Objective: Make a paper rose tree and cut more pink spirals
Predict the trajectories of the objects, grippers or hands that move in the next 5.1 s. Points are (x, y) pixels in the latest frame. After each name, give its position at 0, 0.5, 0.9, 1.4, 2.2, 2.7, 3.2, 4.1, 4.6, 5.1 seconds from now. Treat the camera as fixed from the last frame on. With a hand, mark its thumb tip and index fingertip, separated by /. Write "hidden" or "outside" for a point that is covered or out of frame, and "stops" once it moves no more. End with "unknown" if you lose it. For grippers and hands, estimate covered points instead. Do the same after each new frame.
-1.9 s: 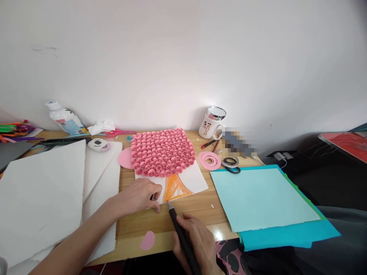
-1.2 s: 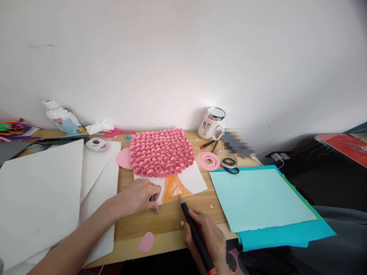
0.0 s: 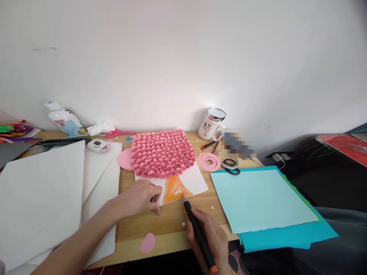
black marker with orange end: (200, 234) (188, 238) (190, 235) (201, 226) (194, 226) (183, 229) (191, 221) (184, 221) (191, 215) (187, 215)
right hand: (191, 222)/(190, 212) (187, 222)/(185, 213) (187, 220)/(186, 211) (190, 217)/(189, 207) (186, 217)/(184, 206) (184, 216)/(182, 207) (184, 212)/(182, 203) (184, 210)/(181, 201) (185, 207)/(183, 197) (184, 205)/(182, 196)

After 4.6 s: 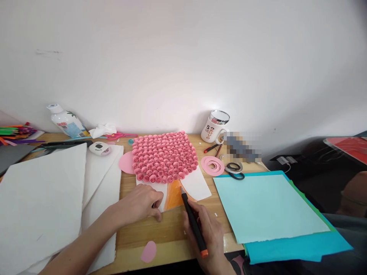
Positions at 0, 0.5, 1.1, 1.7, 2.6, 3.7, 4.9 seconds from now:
black marker with orange end: (194, 223) (190, 223) (225, 186) (205, 178) (205, 181) (203, 183) (207, 186)
left hand: (163, 218)/(151, 212) (162, 218)/(151, 213) (159, 220)/(148, 213) (158, 218)/(148, 212) (157, 222)/(148, 211) (159, 219)/(148, 212) (158, 219)/(148, 212)
right hand: (188, 214)/(186, 204) (186, 213)/(184, 203) (214, 188)/(208, 186) (202, 182)/(198, 180) (204, 187)/(199, 185) (202, 191)/(196, 186) (205, 194)/(199, 191)

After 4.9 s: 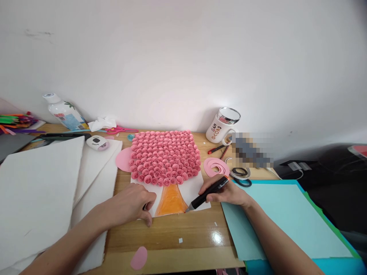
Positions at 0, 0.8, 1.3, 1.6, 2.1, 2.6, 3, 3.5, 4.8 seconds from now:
black marker with orange end: (208, 192) (208, 192) (207, 193) (205, 194) (205, 195) (205, 194) (205, 193) (205, 191) (200, 194)
black marker cap: (145, 207) (145, 207) (145, 207) (145, 207) (145, 207) (145, 207) (145, 207) (145, 207) (149, 189)
left hand: (152, 223)/(141, 215) (152, 223)/(141, 214) (150, 226)/(141, 215) (149, 226)/(141, 214) (151, 224)/(142, 214) (153, 222)/(142, 215) (153, 223)/(141, 215) (154, 221)/(142, 215) (161, 191)/(157, 193)

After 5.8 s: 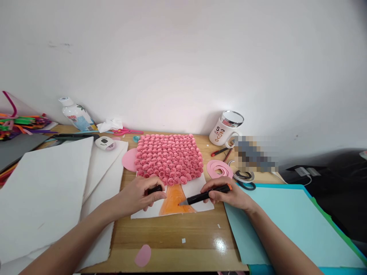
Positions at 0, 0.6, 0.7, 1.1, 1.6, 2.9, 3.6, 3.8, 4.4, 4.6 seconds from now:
black marker with orange end: (206, 195) (212, 192) (210, 189) (209, 190) (209, 188) (201, 192) (197, 198) (197, 199) (196, 210) (197, 214)
left hand: (165, 194)/(161, 195) (166, 196)/(160, 197) (167, 196)/(160, 197) (166, 197)/(160, 198) (167, 197)/(159, 200) (165, 189)/(154, 199) (165, 191)/(154, 200) stops
right hand: (208, 193)/(203, 194) (215, 191)/(207, 190) (213, 191)/(206, 190) (211, 191)/(204, 191) (211, 188)/(204, 187) (203, 197)/(195, 194) (198, 203)/(192, 199) (197, 205)/(192, 201) (197, 210)/(192, 206) (198, 213)/(192, 209)

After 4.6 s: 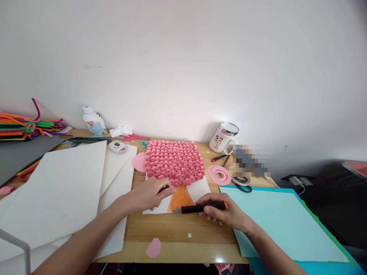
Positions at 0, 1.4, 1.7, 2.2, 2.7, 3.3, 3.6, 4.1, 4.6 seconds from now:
black marker with orange end: (202, 208) (210, 193) (203, 193) (196, 186) (194, 185) (197, 181) (213, 193) (210, 179) (219, 182)
black marker cap: (164, 188) (166, 186) (168, 189) (166, 186) (165, 182) (167, 179) (181, 194) (180, 184) (187, 193)
left hand: (177, 189)/(164, 196) (175, 193)/(172, 192) (178, 196)/(174, 196) (176, 190)/(171, 192) (174, 188)/(170, 188) (172, 184)/(171, 182) (182, 197)/(174, 198) (184, 189)/(174, 192) (190, 193)/(182, 196)
right hand: (203, 206)/(197, 205) (211, 197)/(207, 192) (204, 201)/(200, 192) (197, 191)/(195, 185) (195, 191)/(196, 186) (198, 193)/(192, 180) (186, 187)/(183, 198) (192, 172)/(187, 184) (197, 178)/(191, 188)

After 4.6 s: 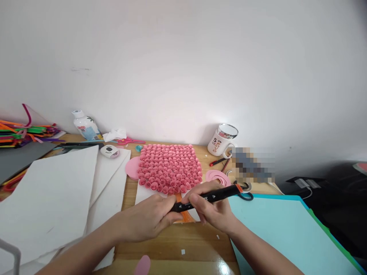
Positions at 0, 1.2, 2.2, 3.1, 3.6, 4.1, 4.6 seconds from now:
black marker with orange end: (213, 196) (219, 168) (222, 186) stops
black marker cap: (178, 207) (150, 186) (156, 205) (157, 209) (157, 208) (158, 207) (180, 200)
left hand: (181, 208)/(173, 211) (158, 176)/(163, 173) (164, 194)/(166, 200) (165, 195)/(164, 204) (164, 196)/(165, 203) (166, 195)/(168, 200) (173, 188)/(188, 185)
right hand: (188, 192)/(182, 203) (209, 166)/(207, 165) (205, 183)/(204, 182) (202, 183)/(201, 182) (203, 182)/(202, 182) stops

